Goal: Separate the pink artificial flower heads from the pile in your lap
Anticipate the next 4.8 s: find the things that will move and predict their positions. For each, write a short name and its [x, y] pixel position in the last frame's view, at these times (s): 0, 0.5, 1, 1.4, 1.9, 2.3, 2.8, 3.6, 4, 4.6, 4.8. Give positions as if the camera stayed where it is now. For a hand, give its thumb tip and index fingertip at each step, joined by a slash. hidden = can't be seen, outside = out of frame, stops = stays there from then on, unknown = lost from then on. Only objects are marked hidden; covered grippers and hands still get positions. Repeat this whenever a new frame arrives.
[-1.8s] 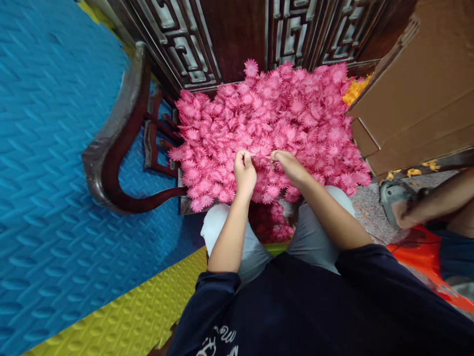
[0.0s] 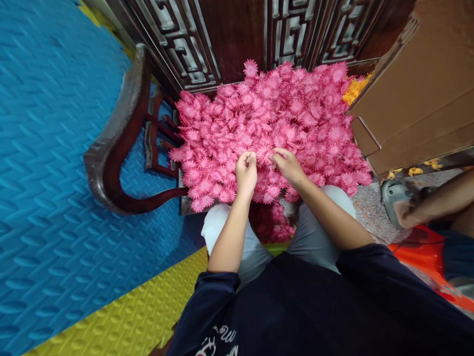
stack of pink flower heads: [264, 156] [269, 155] [266, 156] [263, 156] [268, 156] [266, 155] [261, 153] [273, 150] [261, 153] [275, 162] [274, 161]
left hand: [255, 151]/[256, 160] [267, 156]/[268, 156] [261, 160]/[262, 161] [255, 157]/[257, 159] [273, 160]/[266, 155] [261, 154]/[260, 158] [252, 149]/[252, 156] [246, 145]/[242, 148] [256, 150]/[253, 152] [276, 161]/[271, 169] [274, 161]/[272, 165]
right hand: [271, 156]/[271, 160] [272, 157]/[271, 158] [268, 156]/[270, 157] [266, 158]/[268, 158] [268, 157]/[271, 159] [269, 159]/[274, 161] [268, 155]/[269, 158] [279, 150]/[284, 151] [268, 152]/[267, 157] [273, 162]/[276, 159] [276, 160]/[279, 159]

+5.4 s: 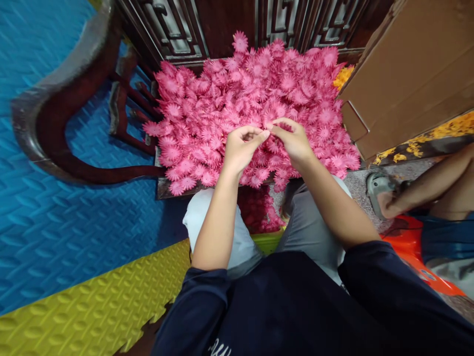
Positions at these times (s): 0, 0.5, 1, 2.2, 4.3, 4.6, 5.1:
stack of pink flower heads: [268, 129] [267, 129] [272, 131] [274, 122] [278, 142] [273, 139] [259, 133]
left hand: [271, 133]/[266, 136] [269, 131]/[260, 137] [279, 131]/[267, 134] [213, 117]/[205, 112] [226, 120]/[224, 112] [276, 140]/[274, 133] [251, 125]/[247, 123]
right hand: [268, 125]/[268, 126] [267, 128]/[266, 129] [271, 129]/[270, 133] [278, 124]/[281, 127] [272, 124]/[270, 131] [272, 121]/[267, 131] [260, 137]/[268, 137]

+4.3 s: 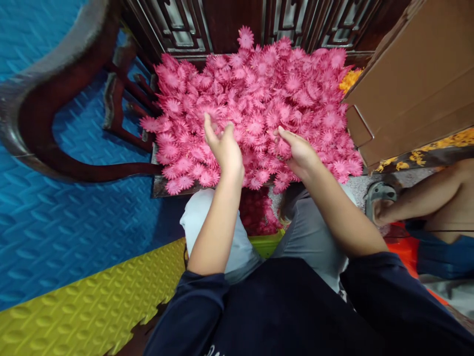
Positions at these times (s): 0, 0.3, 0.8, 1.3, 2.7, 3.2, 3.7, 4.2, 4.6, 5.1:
stack of pink flower heads: [281, 144] [277, 141] [262, 135] [262, 133] [270, 135] [270, 134] [271, 133] [274, 121] [266, 122] [303, 116]
pink flower head: hidden hidden hidden hidden hidden hidden hidden [251, 127] [245, 129] [217, 117]
left hand: [229, 119]/[226, 111] [279, 142]/[278, 135] [254, 126]/[250, 123] [254, 129]/[245, 122] [268, 137]/[264, 142] [268, 132]/[263, 139] [275, 138]/[268, 142] [243, 117]/[240, 131] [228, 115]/[230, 129] [204, 119]/[211, 127]
right hand: [277, 126]/[274, 133] [276, 123]/[271, 133] [264, 139]/[272, 140] [263, 138]/[268, 142] [273, 138]/[275, 142] [274, 131]/[276, 139] [271, 132]/[276, 138] [278, 123]/[279, 132] [273, 123]/[274, 133] [306, 113]/[297, 126]

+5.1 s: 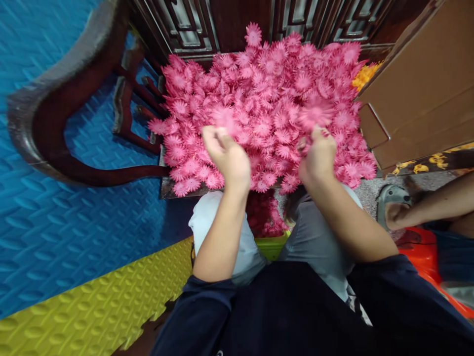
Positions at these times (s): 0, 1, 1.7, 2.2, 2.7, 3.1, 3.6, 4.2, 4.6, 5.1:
stack of pink flower heads: [315, 118] [282, 138] [277, 132] [278, 128] [302, 133] [285, 136] [279, 136] [298, 149] [312, 139] [283, 146]
pink flower head: hidden hidden hidden hidden hidden hidden hidden [237, 123] [242, 126] [268, 135]
pink flower head: hidden hidden hidden hidden hidden hidden hidden [289, 116] [300, 111] hidden
left hand: [211, 123]/[218, 132] [280, 138]/[278, 140] [261, 129]/[257, 140] [242, 119]/[243, 128] [212, 112]/[203, 113] [288, 136]/[282, 140] [275, 136]/[271, 143] [223, 109]/[225, 127] [242, 118]/[238, 130] [266, 134]/[264, 141]
right hand: [318, 115]/[308, 128] [280, 137]/[279, 139] [286, 131]/[290, 141] [287, 120]/[290, 133] [292, 125]/[297, 131] [284, 138]/[287, 141] [282, 136]/[284, 142] [298, 115]/[292, 132] [307, 110]/[301, 109] [271, 132]/[271, 131]

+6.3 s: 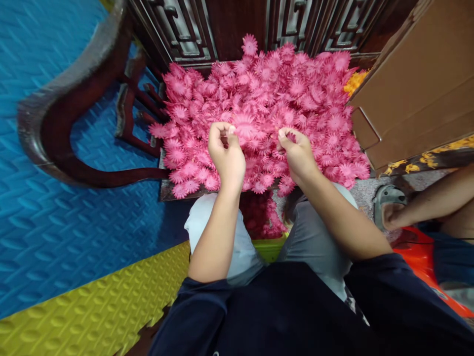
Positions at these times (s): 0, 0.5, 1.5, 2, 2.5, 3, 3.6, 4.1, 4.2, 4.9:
stack of pink flower heads: [290, 140] [302, 141] [286, 144] [282, 147] [277, 149] [276, 146] [263, 127] stops
right hand: [275, 127]/[279, 139] [305, 107]/[295, 125] [290, 114]/[267, 129] [285, 115]/[264, 133] [285, 112]/[256, 133] [283, 114]/[257, 133] [266, 135]/[268, 134] [270, 134]/[270, 138] [270, 133]/[270, 137] [268, 135]/[268, 140]

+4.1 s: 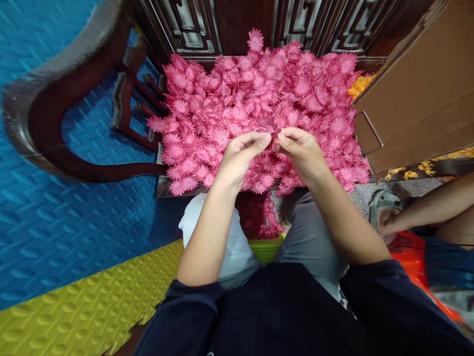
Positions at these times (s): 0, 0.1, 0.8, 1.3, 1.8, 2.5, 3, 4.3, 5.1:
stack of pink flower heads: [270, 127] [269, 127] [268, 128] [270, 127] [268, 128] [272, 127] [271, 127] [263, 137] [266, 138]
left hand: [275, 134]/[268, 144] [274, 133]/[268, 142] [275, 136]/[266, 143] [273, 134]/[267, 138] [274, 134]/[265, 142] [275, 138]/[275, 140] [281, 137]/[272, 140] [260, 125]/[252, 136] [252, 122]/[248, 130]
right hand: [276, 135]/[275, 138] [276, 134]/[275, 138] [274, 136]/[272, 141] [280, 131]/[273, 141] [275, 135]/[271, 139] [278, 133]/[276, 140] [278, 132]/[273, 138] [267, 141]/[268, 144] [271, 139]/[269, 142]

